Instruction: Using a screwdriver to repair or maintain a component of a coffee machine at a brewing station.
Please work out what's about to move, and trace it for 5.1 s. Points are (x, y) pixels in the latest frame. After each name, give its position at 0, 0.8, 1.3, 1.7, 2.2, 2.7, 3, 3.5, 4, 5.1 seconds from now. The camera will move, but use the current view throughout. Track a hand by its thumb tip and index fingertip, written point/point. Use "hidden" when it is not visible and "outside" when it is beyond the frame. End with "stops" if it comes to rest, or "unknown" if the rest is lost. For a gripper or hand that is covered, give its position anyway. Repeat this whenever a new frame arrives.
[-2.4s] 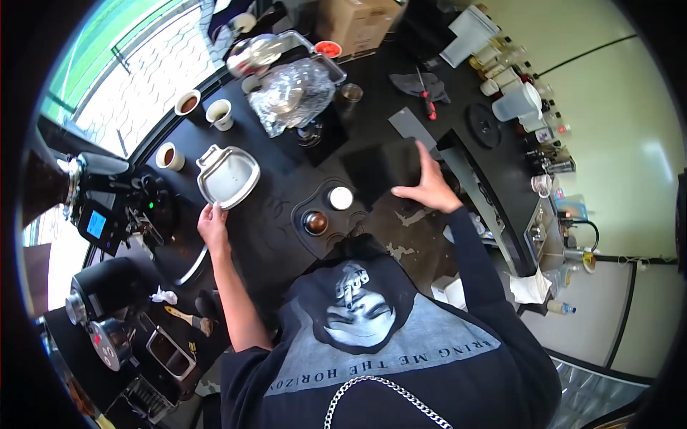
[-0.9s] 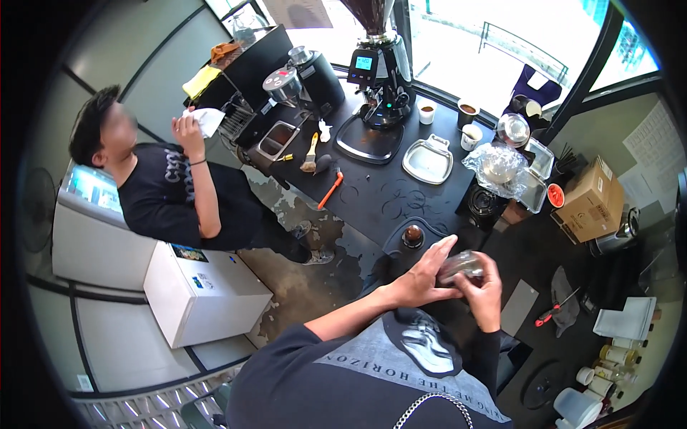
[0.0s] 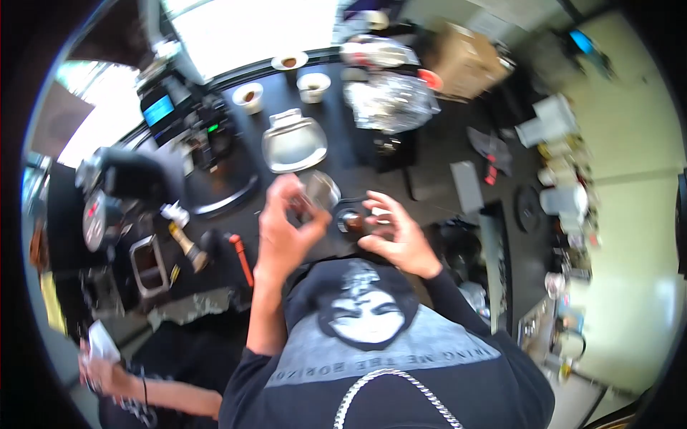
steel dosing cup: (317, 194) (442, 159) stops
thin metal rod: (475, 211) (475, 211) (475, 211) hidden hidden hidden hidden hidden (456, 150) (458, 152)
left hand: (315, 210)/(291, 178) (374, 246)/(356, 207) (424, 254)/(399, 225) (428, 265)/(413, 247) (434, 243)/(430, 226) (447, 240)/(437, 225) (435, 253)/(428, 238) (434, 255)/(427, 238) (431, 266)/(422, 251) (412, 212)/(414, 196)
right hand: (364, 240)/(372, 199) (431, 184)/(445, 164) (411, 224)/(407, 192) (416, 220)/(414, 212) (439, 212)/(439, 207) (440, 200)/(432, 194) (442, 208)/(433, 199) (447, 212)/(446, 209) (459, 132)/(455, 129) (472, 186)/(462, 187)

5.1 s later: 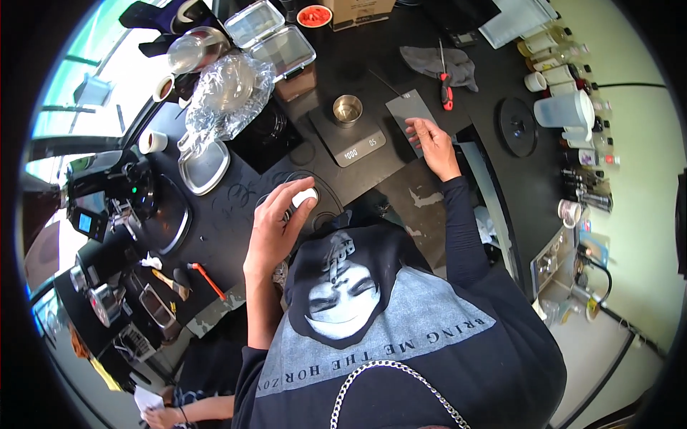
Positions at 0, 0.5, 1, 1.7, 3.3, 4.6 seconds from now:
left hand: (313, 201)/(310, 181) (309, 200)/(312, 181) (309, 204)/(311, 184) (298, 205)/(301, 186) unknown
right hand: (415, 121)/(407, 123) (420, 137)/(411, 137) (414, 131)/(406, 131) (371, 170)/(386, 139) (363, 181)/(404, 139) (363, 181)/(404, 139)

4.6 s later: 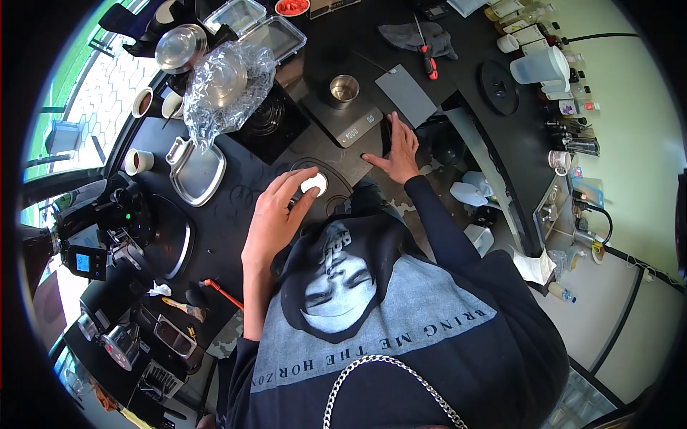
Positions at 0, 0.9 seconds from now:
steel dosing cup: (343, 90) (339, 185)
left hand: (314, 192)/(314, 171) (321, 228)/(290, 181)
right hand: (362, 161)/(396, 113) (344, 203)/(329, 167)

